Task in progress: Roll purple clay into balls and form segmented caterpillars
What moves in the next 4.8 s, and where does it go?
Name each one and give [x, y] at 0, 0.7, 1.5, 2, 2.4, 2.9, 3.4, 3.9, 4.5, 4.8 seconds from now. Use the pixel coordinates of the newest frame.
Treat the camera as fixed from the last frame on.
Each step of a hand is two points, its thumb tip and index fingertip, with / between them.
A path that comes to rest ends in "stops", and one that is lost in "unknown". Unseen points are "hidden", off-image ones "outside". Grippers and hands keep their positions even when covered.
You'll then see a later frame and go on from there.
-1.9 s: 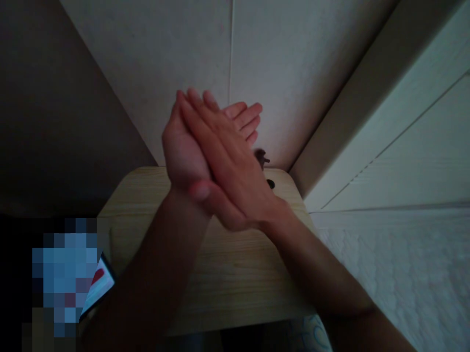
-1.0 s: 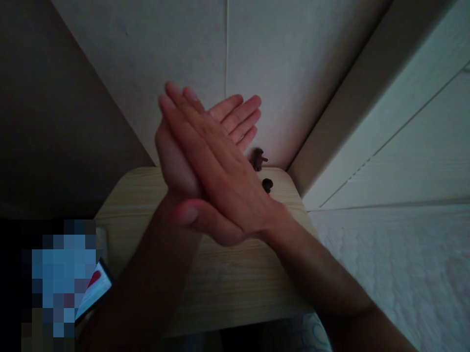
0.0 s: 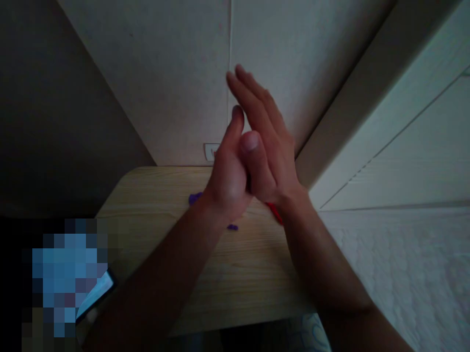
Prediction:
purple clay ball: hidden [225, 143] [246, 187] [246, 192] [244, 196] [248, 198] [250, 197] [246, 199] stops
right hand: [245, 137]/[225, 85] [217, 145]/[215, 143] [239, 190]/[242, 183] [242, 192]/[241, 186] [238, 199]/[242, 193] [248, 190]/[241, 194] [249, 190]/[244, 190] [239, 198]/[242, 195] [241, 197]/[242, 195] [248, 189]/[243, 199]

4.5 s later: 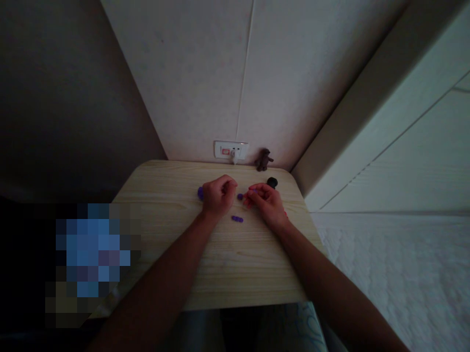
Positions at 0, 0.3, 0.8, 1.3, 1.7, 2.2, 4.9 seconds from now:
purple clay ball: [250, 193] [253, 193] [257, 194] [242, 190] [227, 186] [203, 180] hidden
right hand: [248, 190]/[248, 189] [255, 184]/[248, 193] [257, 183]/[249, 186] [161, 221]/[138, 202] [106, 237]/[97, 225] [192, 182]/[193, 178] unknown

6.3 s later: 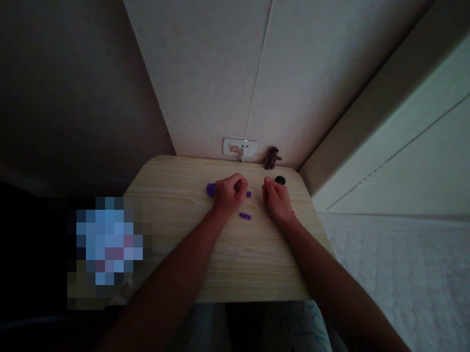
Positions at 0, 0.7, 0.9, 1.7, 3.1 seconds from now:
right hand: [266, 176]/[264, 194] [262, 178]/[256, 185] [261, 180]/[256, 174] [265, 177]/[260, 178] [267, 176]/[259, 183]

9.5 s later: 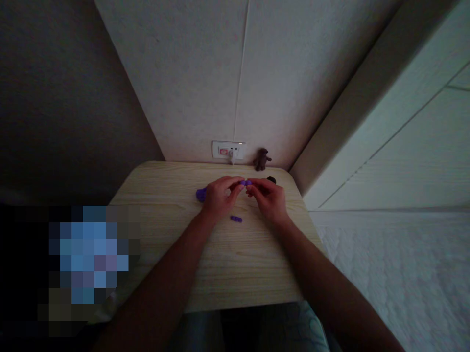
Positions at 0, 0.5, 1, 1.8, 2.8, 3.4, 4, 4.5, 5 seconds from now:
purple clay ball: [247, 182] [249, 181] [248, 183] [248, 183] [249, 183] [248, 184] [239, 197] stops
purple clay ball: [242, 182] [244, 181] [244, 183] [244, 183] [244, 183] [243, 183] [235, 196] stops
large purple clay lump: [201, 195] [201, 195] [201, 195] [201, 195] [201, 195] [201, 195] [217, 187] [230, 181] [236, 187]
left hand: [243, 185]/[245, 181] [243, 184]/[246, 179] [245, 184]/[245, 182] [245, 184]/[245, 181] [244, 184]/[245, 181] [225, 179]/[230, 175] [214, 191]/[216, 183] [237, 186]/[237, 172] [245, 193]/[244, 179]
right hand: [246, 187]/[246, 182] [247, 187]/[248, 181] [246, 187]/[246, 182] [246, 188]/[246, 183] [246, 188]/[246, 182] [245, 187]/[246, 182] [239, 197]/[240, 196] [245, 189]/[243, 184] [243, 189]/[243, 182]

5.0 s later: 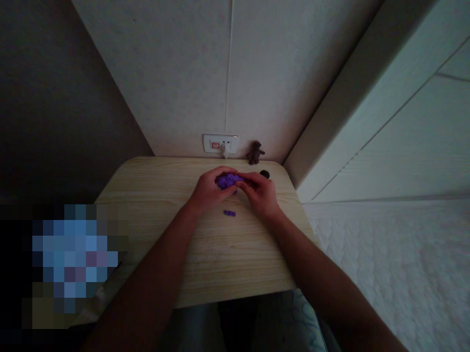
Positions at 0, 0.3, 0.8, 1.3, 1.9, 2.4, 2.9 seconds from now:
large purple clay lump: [228, 181] [227, 181] [224, 180] [225, 180] [204, 174] stops
small purple clay piece: hidden hidden hidden [244, 183] [252, 172] [248, 181] hidden
left hand: [238, 187]/[237, 173] [240, 184]/[238, 176] [238, 181]/[234, 176] [240, 183]/[235, 180] [204, 164]/[199, 163] [215, 172]/[213, 170] [216, 172]/[214, 170]
right hand: [235, 183]/[235, 176] [236, 182]/[236, 180] [236, 183]/[234, 178] [234, 183]/[237, 183] [251, 170]/[248, 168] [237, 180]/[244, 180] [250, 171]/[243, 177]

